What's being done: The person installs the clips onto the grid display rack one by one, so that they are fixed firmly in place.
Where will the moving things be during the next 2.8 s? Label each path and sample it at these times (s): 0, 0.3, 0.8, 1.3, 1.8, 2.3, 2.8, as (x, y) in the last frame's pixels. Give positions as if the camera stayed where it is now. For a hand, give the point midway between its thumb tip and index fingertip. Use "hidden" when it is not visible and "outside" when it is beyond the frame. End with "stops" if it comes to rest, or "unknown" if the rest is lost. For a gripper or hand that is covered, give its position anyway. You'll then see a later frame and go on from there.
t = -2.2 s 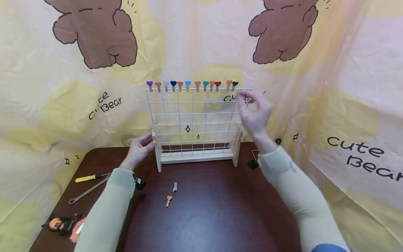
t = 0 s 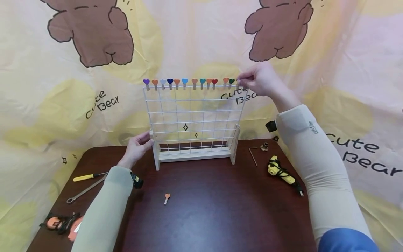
orange heart clip: (167, 198) (167, 198) (167, 198) (166, 201) (172, 206) (192, 164) (248, 80)
right hand: (241, 81) (243, 81) (185, 163) (167, 198) (171, 204) (193, 161) (251, 80)

